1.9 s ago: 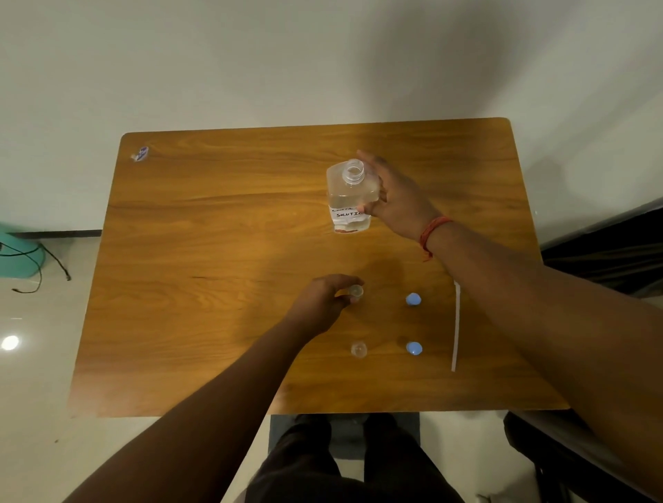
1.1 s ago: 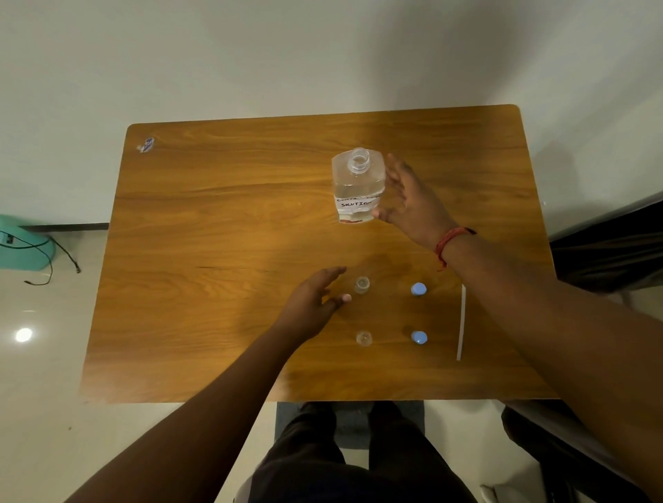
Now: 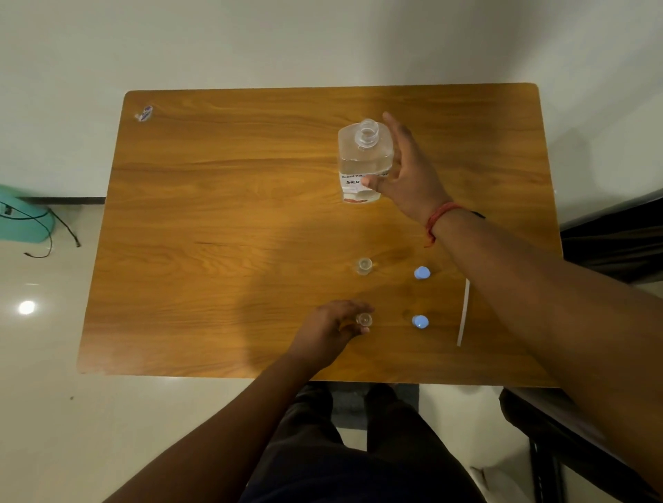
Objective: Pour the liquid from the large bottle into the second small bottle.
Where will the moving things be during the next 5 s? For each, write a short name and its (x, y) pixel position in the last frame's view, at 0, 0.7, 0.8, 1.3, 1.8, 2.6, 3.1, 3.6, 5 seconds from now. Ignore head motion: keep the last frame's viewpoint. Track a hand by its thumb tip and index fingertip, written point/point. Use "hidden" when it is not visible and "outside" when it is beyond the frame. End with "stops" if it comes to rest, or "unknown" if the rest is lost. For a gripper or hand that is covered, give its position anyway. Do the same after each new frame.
large clear solution bottle: (365, 164) (377, 147) (384, 138) outside hidden hidden hidden hidden hidden
small clear bottle: (364, 320) (359, 295) (359, 280) (400, 123) hidden hidden hidden hidden hidden
left hand: (364, 326)/(371, 305) (362, 303)/(367, 279) (361, 290)/(366, 270) (399, 104)/(408, 88) unknown
right hand: (361, 182)/(384, 119) (375, 162)/(393, 107) (384, 152)/(400, 89) outside unknown

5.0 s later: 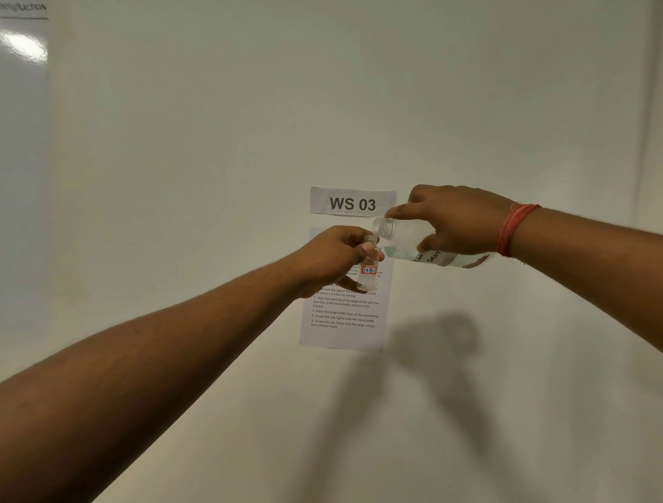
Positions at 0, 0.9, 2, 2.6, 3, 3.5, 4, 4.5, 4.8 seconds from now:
large clear solution bottle: (433, 244) (426, 239) (421, 239) (420, 240) stops
left hand: (371, 245)/(380, 246) (367, 245)/(375, 247) (363, 248)/(371, 253) (364, 252)/(372, 258) (366, 254)/(374, 260) stops
right hand: (417, 243)/(385, 204) (412, 239)/(378, 204) (410, 241)/(374, 209) (412, 242)/(374, 212) (414, 243)/(375, 214) (413, 245)/(373, 219) stops

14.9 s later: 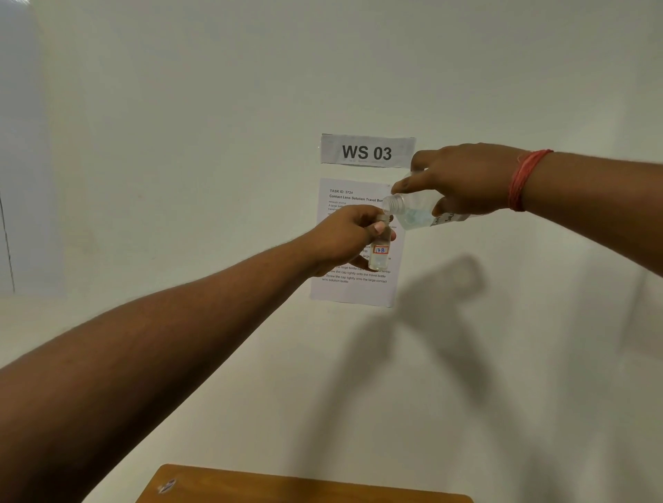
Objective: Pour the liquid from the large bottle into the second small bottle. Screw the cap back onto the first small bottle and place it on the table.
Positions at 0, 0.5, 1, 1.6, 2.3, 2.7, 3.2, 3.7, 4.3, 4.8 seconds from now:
large clear solution bottle: (434, 207) (435, 215) (437, 267) (398, 398) outside outside outside stops
small clear bottle: (380, 244) (379, 247) (379, 270) (355, 414) outside outside outside stops
left hand: (379, 223)/(388, 221) (379, 228)/(388, 226) (378, 251)/(387, 247) (351, 403)/(361, 387) outside outside outside outside outside outside
right hand: (433, 212)/(389, 185) (432, 216)/(391, 189) (425, 266)/(402, 224) (396, 394)/(396, 350) outside outside outside outside outside outside

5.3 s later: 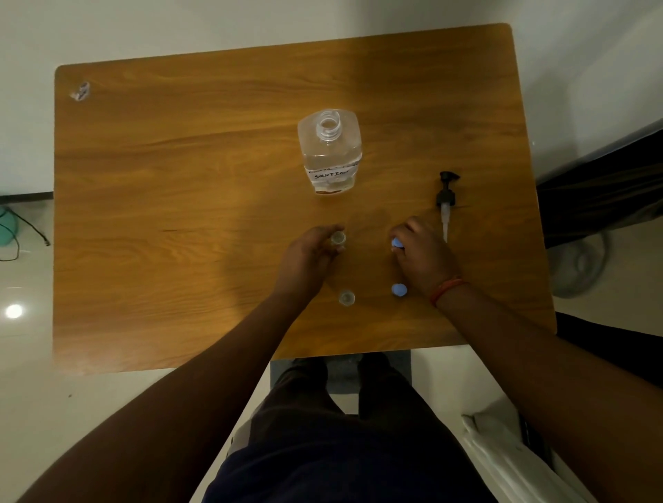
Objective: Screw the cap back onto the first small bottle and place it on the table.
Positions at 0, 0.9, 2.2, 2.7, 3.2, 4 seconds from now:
small clear bottle: (338, 241) (326, 156) hidden hidden hidden hidden
small blue screw cap: (398, 243) (420, 136) hidden hidden hidden hidden
left hand: (334, 246)/(339, 224) (335, 165)/(346, 129) unknown
right hand: (400, 249)/(395, 242) (410, 150)/(398, 119) unknown

